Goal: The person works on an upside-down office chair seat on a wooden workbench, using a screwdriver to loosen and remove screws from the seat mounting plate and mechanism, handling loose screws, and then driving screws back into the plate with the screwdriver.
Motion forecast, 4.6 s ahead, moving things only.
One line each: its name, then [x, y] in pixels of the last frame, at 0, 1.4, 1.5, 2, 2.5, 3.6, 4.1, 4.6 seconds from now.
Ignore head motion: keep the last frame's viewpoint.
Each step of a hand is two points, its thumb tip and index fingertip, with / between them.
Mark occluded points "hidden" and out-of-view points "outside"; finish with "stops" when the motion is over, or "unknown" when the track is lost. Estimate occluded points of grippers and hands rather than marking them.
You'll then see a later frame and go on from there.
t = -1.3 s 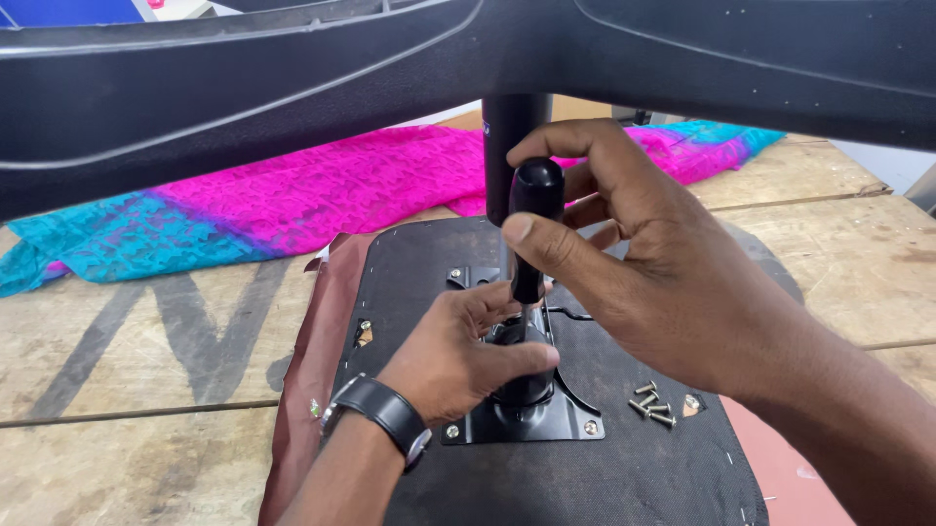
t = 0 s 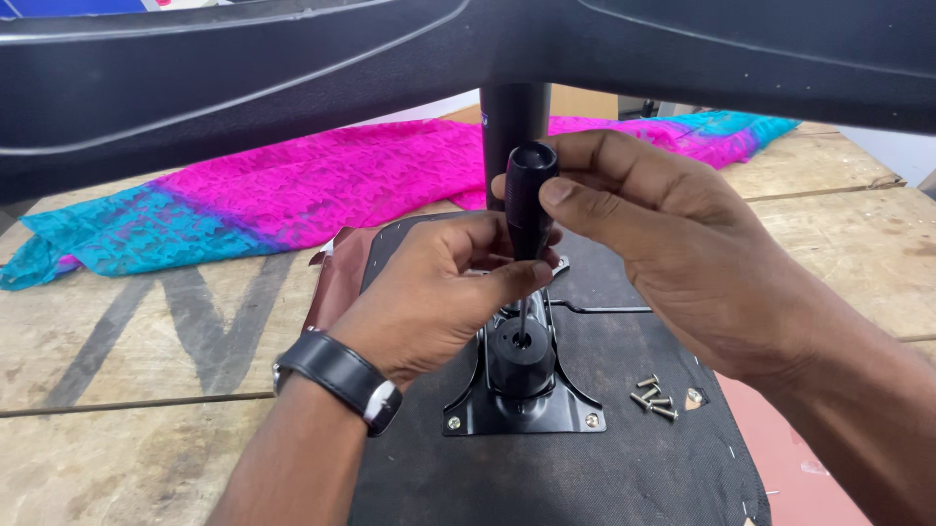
black-handled screwdriver: [528, 234] [557, 236] [535, 228] [540, 229] [545, 241] [548, 242] [542, 241] [546, 248]
left hand: [584, 262]/[571, 238] [569, 297]/[527, 264] [572, 261]/[572, 227] [569, 261]/[556, 226] [593, 275]/[553, 251] [513, 374]/[520, 351] [516, 370]/[520, 347] [523, 337]/[526, 318]
right hand: [557, 189]/[519, 169] [546, 188]/[530, 172] [551, 183]/[527, 149] [561, 181]/[525, 166] [545, 192]/[520, 175] [535, 211]/[527, 166] [538, 208]/[523, 165] [530, 207]/[525, 179]

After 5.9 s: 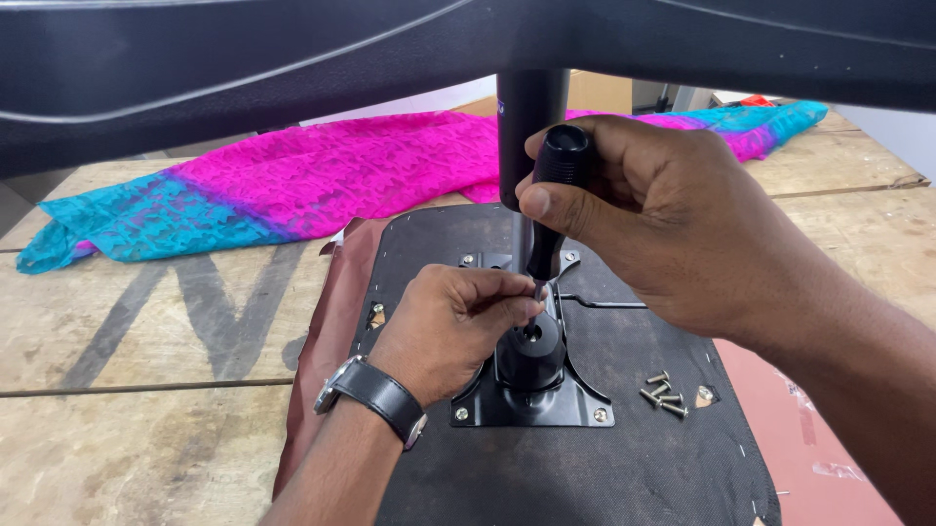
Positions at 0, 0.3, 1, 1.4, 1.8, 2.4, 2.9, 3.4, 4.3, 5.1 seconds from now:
black-handled screwdriver: [548, 240] [549, 237] [554, 237] [530, 237] [530, 220] [531, 227] [526, 235] [534, 219] [533, 222] [539, 219]
left hand: [534, 306]/[536, 298] [537, 305]/[541, 295] [537, 310]/[533, 299] [524, 322]/[518, 305] [540, 273]/[548, 260] [561, 268]/[566, 237] [577, 263]/[529, 220] [552, 260]/[569, 232] [558, 282]/[534, 259] [561, 269]/[558, 245]
right hand: [533, 198]/[533, 177] [529, 195]/[530, 186] [520, 184]/[516, 154] [523, 202]/[521, 161] [543, 187]/[501, 150] [539, 174]/[491, 157] [503, 187]/[497, 212] [554, 157]/[504, 155] [553, 161]/[503, 183] [573, 146]/[525, 147]

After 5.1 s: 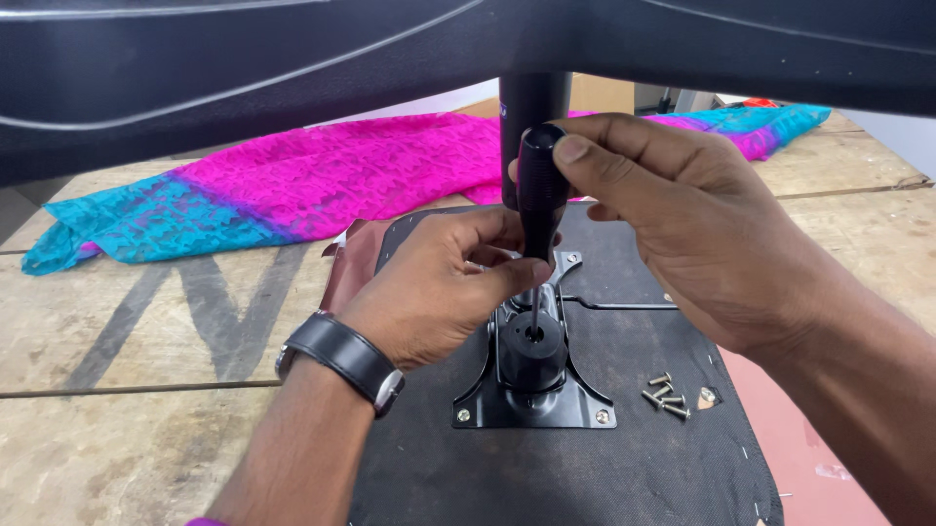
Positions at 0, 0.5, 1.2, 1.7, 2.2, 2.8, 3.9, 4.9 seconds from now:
left hand: [560, 269]/[557, 246] [564, 255]/[566, 231] [567, 259]/[572, 240] [566, 255]/[573, 234] [588, 286]/[539, 245] [575, 277]/[544, 243] [561, 255]/[574, 236] [573, 250]/[578, 221]
right hand: [570, 147]/[523, 148] [568, 161]/[526, 166] [573, 161]/[532, 164] [556, 178]/[525, 183] [542, 182]/[535, 206] [538, 196]/[530, 183] [548, 188]/[521, 155] [576, 165]/[533, 160]

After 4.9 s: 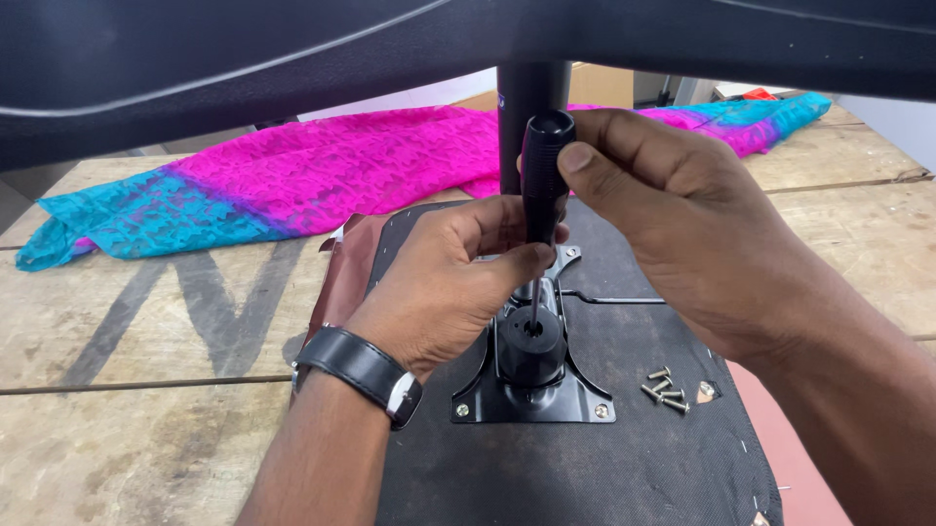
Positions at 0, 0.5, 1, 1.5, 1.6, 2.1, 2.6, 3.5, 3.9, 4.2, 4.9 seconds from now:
black-handled screwdriver: [541, 207] [541, 236] [556, 223] [609, 284] [611, 302] [612, 353] [600, 357] [641, 389] [646, 388] [643, 383] [638, 371]
left hand: [574, 244]/[578, 215] [574, 269]/[581, 250] [582, 334]/[536, 232] [550, 374]/[535, 307] [555, 375]/[535, 304] [585, 377]/[517, 291] [571, 373]/[535, 336] [486, 366]/[484, 346] [482, 378]/[493, 325] [481, 372]/[495, 324] [489, 367]/[493, 327]
right hand: [577, 157]/[533, 153] [534, 205]/[527, 154] [547, 186]/[540, 167] [572, 245]/[610, 225] [577, 265]/[608, 266] [575, 297]/[587, 299] [552, 310]/[567, 321] [570, 344]/[568, 354] [548, 355]/[554, 334] [547, 355]/[553, 303] [557, 346]/[564, 297]

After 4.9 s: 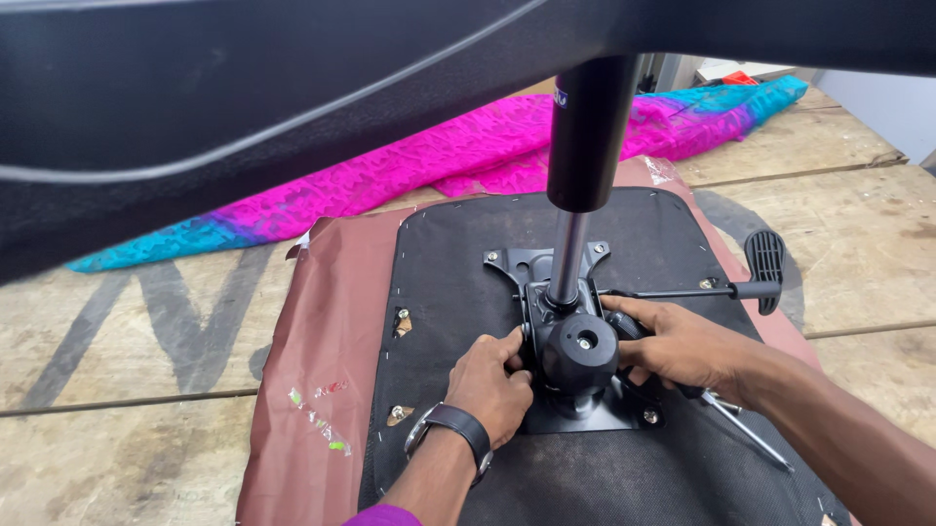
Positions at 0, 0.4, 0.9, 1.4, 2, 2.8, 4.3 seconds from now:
black-handled screwdriver: [684, 383] [703, 375] [700, 272] [679, 252] [685, 256] [678, 303] [519, 340]
black office chair seat with base: [563, 297] [580, 280] [585, 286] [586, 300] [582, 302] [579, 304] [572, 304]
left hand: [521, 376]/[522, 333] [539, 358]/[530, 325] [610, 229]/[546, 181] [625, 217]/[612, 185] [625, 220]/[620, 188] [540, 250]/[524, 229] [411, 382]/[423, 399]
right hand: [598, 356]/[597, 301] [616, 329]/[629, 348] [630, 221]/[643, 183] [615, 198]/[616, 185] [619, 197]/[627, 177] [635, 234]/[637, 233] [511, 308]/[524, 305]

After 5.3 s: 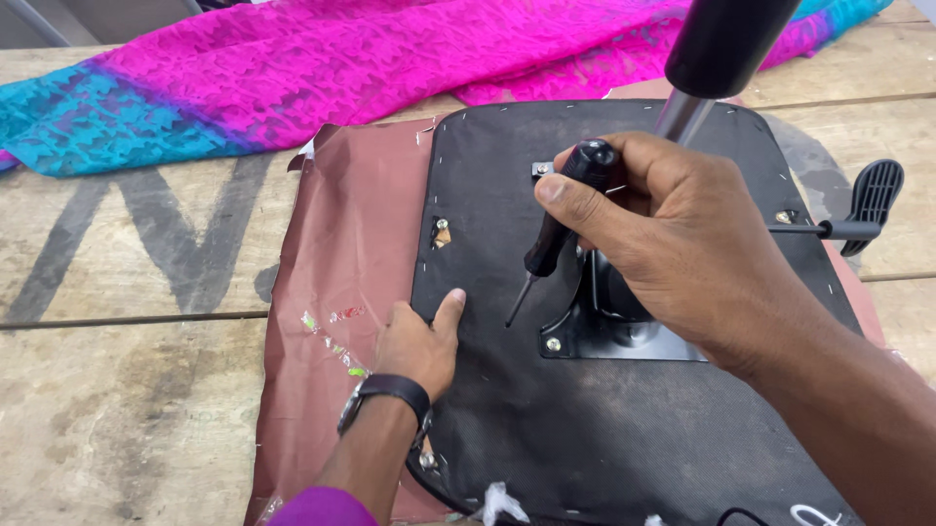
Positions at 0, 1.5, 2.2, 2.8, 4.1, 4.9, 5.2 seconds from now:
black-handled screwdriver: [554, 234] [469, 177] [453, 181] [459, 168] [454, 166] [452, 168] [461, 163]
left hand: [459, 295]/[410, 321] [446, 253]/[432, 231] stops
right hand: [553, 193]/[554, 196] [464, 162]/[481, 142] [435, 160]/[457, 136] [442, 143]/[461, 124] [441, 142]/[466, 132] [434, 144]/[470, 140] [444, 142]/[466, 128]

